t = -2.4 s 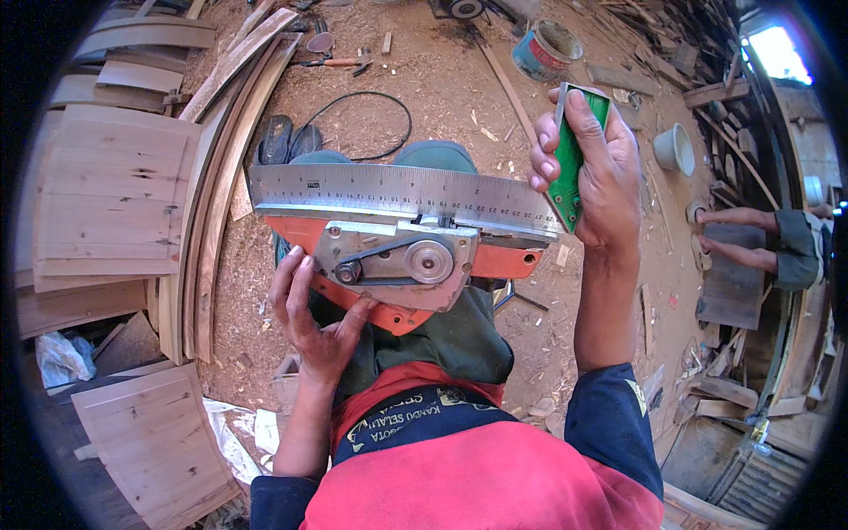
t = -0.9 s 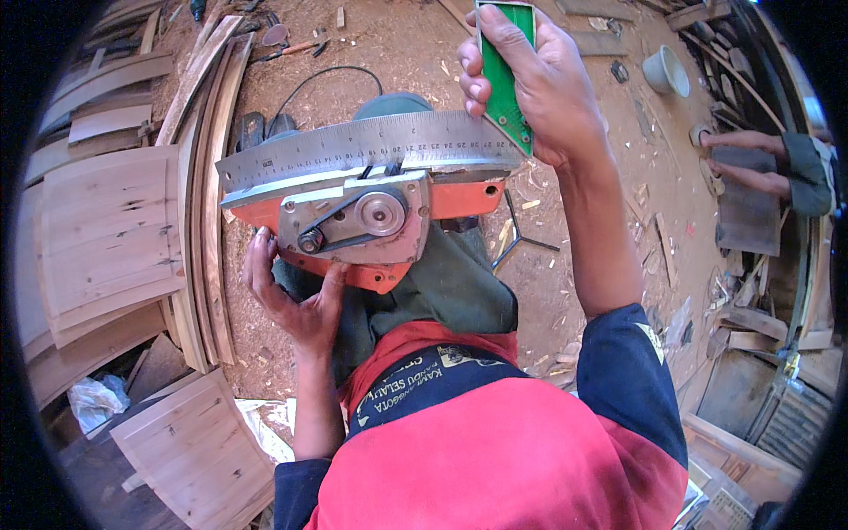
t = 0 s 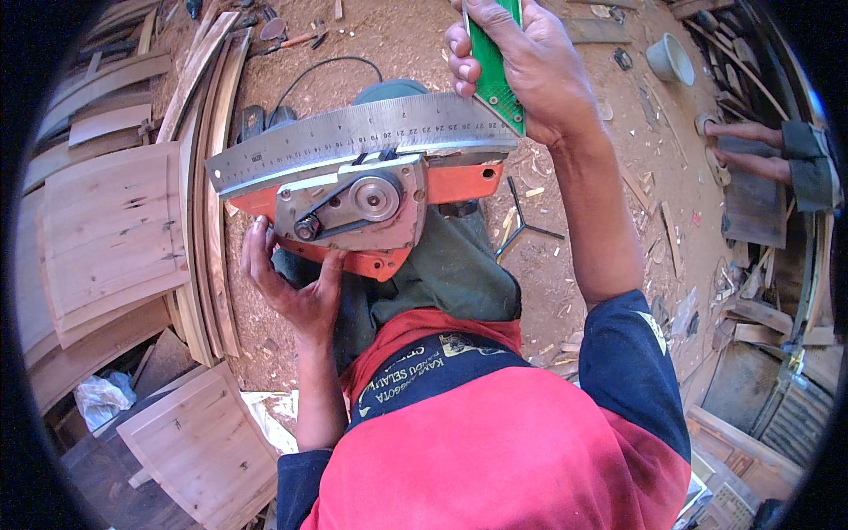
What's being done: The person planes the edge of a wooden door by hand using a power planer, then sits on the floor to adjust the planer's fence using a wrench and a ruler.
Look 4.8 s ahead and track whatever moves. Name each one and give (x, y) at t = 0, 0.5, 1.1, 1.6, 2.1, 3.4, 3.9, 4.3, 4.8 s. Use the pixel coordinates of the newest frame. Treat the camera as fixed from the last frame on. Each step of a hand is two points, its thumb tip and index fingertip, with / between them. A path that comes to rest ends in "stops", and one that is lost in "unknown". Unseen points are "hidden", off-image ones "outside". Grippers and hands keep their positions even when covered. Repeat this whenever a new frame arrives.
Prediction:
orange power planer: (358, 207) (379, 188) (399, 174) (386, 177) (355, 199) (363, 211) (363, 210) (363, 199) (364, 199)
steel try square with green handle: (404, 125) (392, 72) (439, 53) (428, 54) (387, 105) (375, 124) (377, 127) (393, 105) (392, 113)
left hand: (342, 244)/(258, 226) (449, 248)/(381, 166) (439, 204)/(412, 134) (452, 232)/(387, 127) (384, 260)/(293, 236) (388, 255)/(302, 242) stops
right hand: outside/(464, 9) outside (594, 18)/(572, 16) (577, 11)/(551, 9) outside outside/(454, 9) outside/(452, 8) outside/(459, 11) (462, 7)/(452, 20)

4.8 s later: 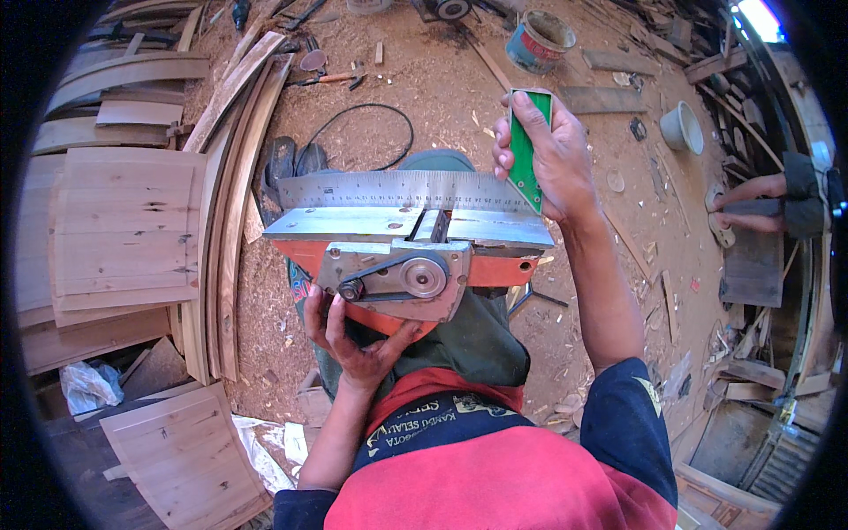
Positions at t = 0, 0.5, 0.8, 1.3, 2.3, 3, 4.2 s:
orange power planer: (400, 265) (401, 265) (405, 264) (405, 264) (423, 268) (413, 268) (442, 333)
steel try square with green handle: (440, 189) (438, 189) (428, 186) (431, 191) (450, 192) (470, 123) (550, 237)
left hand: (415, 318)/(340, 300) (416, 319)/(339, 300) (416, 318)/(341, 296) (418, 316)/(342, 297) (461, 312)/(422, 221) (409, 349)/(306, 257) (345, 291)/(348, 261)
right hand: (519, 96)/(506, 105) (517, 97)/(506, 109) (518, 98)/(505, 106) (519, 94)/(516, 106) (511, 95)/(507, 116) (563, 124)/(550, 125) (524, 279)/(534, 274)

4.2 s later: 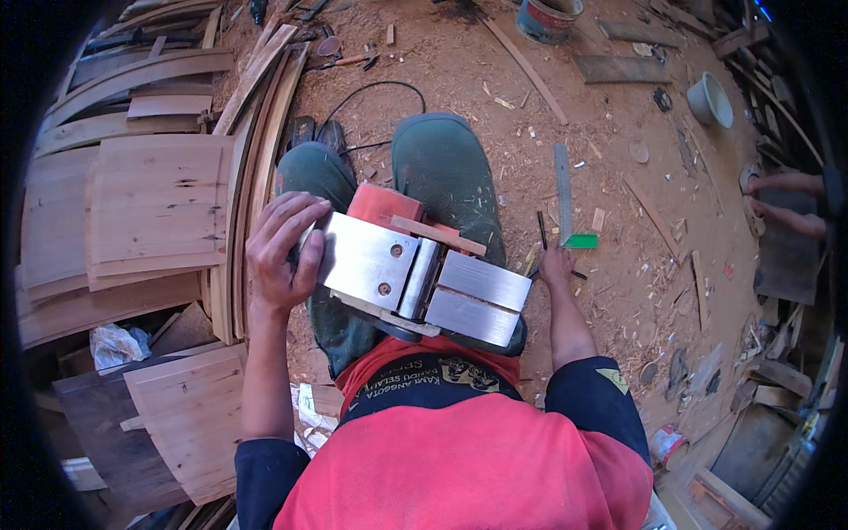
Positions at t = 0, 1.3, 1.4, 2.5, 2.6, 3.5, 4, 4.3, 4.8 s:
orange power planer: (408, 272) (409, 215) (409, 215) (411, 271) (411, 267) stops
black Y-shaped socket wrench: (546, 252) (495, 209) (490, 212) (497, 302) (526, 285) (594, 98) (588, 99) (565, 149) (408, 134)
left hand: (316, 227)/(321, 202) (314, 182)/(338, 156) (312, 180)/(338, 156) (381, 184)/(391, 189) (372, 189)/(380, 181) (375, 330)/(357, 278) (386, 332)/(361, 287) (399, 330)/(377, 299) (403, 341)/(377, 299)
right hand: (542, 249)/(554, 245) (515, 214)/(518, 220) (510, 218)/(513, 224) (504, 329)/(508, 313) (533, 295)/(540, 288) (552, 143)/(553, 127) (539, 147)/(548, 122) (601, 139)/(590, 137) (501, 138)/(510, 122)

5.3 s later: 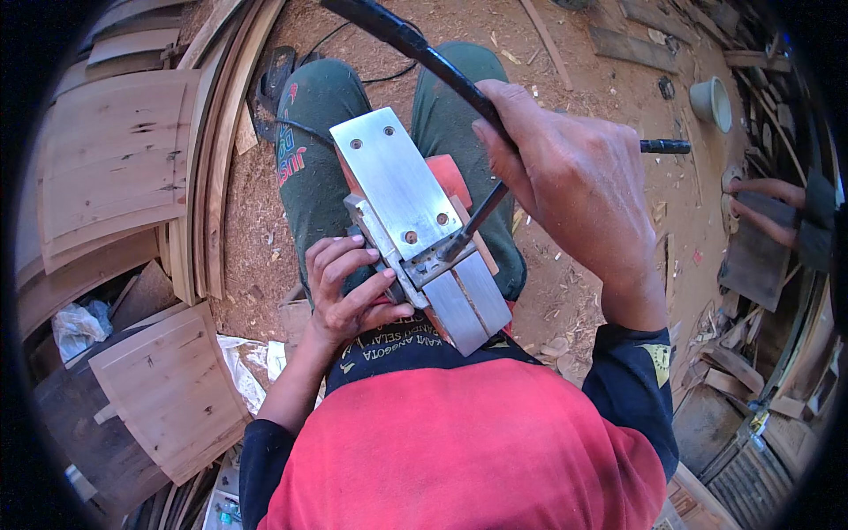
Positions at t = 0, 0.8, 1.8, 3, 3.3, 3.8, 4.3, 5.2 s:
orange power planer: (417, 229) (429, 252) stops
black Y-shaped socket wrench: (523, 146) (520, 149) (533, 196) (530, 191) (521, 182) (545, 189) (530, 180) (534, 169)
left hand: (414, 316)/(389, 275) (298, 156)/(319, 106) (431, 4)/(469, 8) (407, 14)/(457, 41) outside/(420, 31) outside/(424, 31) outside/(390, 47) (350, 209)/(434, 215)
right hand: (485, 137)/(483, 100) (491, 143)/(504, 113) (608, 268)/(613, 221) (594, 234)/(602, 204) (593, 219)/(591, 188) (602, 236)/(595, 203) (593, 214)/(581, 182) (562, 141)/(533, 126)

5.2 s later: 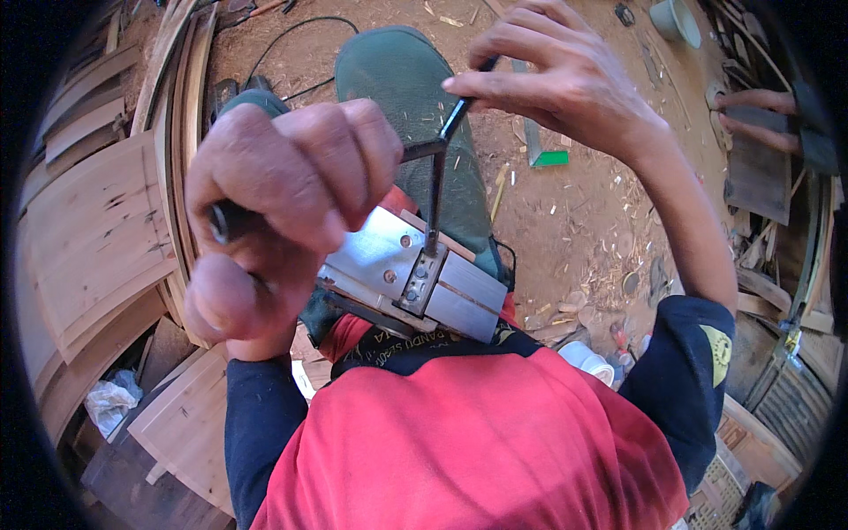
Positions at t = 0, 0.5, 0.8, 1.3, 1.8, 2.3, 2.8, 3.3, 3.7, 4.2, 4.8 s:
orange power planer: (404, 268) (404, 268) (404, 268) (404, 268) (404, 268) (404, 268) (404, 268) (404, 268) (404, 268) (380, 234) (379, 237)
black Y-shaped socket wrench: (441, 143) (435, 153) (463, 156) (457, 179) (448, 199) (472, 214) (463, 190) (435, 196) (442, 120) (513, 139) (459, 189)
left hand: (160, 325)/(301, 255) (675, 261)/(686, 217) unknown
right hand: (497, 94)/(454, 88) (405, 101)/(360, 80) (556, 132)/(536, 88) (559, 190)/(549, 150) (570, 230)/(550, 181) (569, 266)/(578, 230) (559, 218)/(568, 187) (456, 109)/(431, 96) (528, 98)/(515, 75) (601, 169)/(588, 123) (576, 212)/(530, 168)

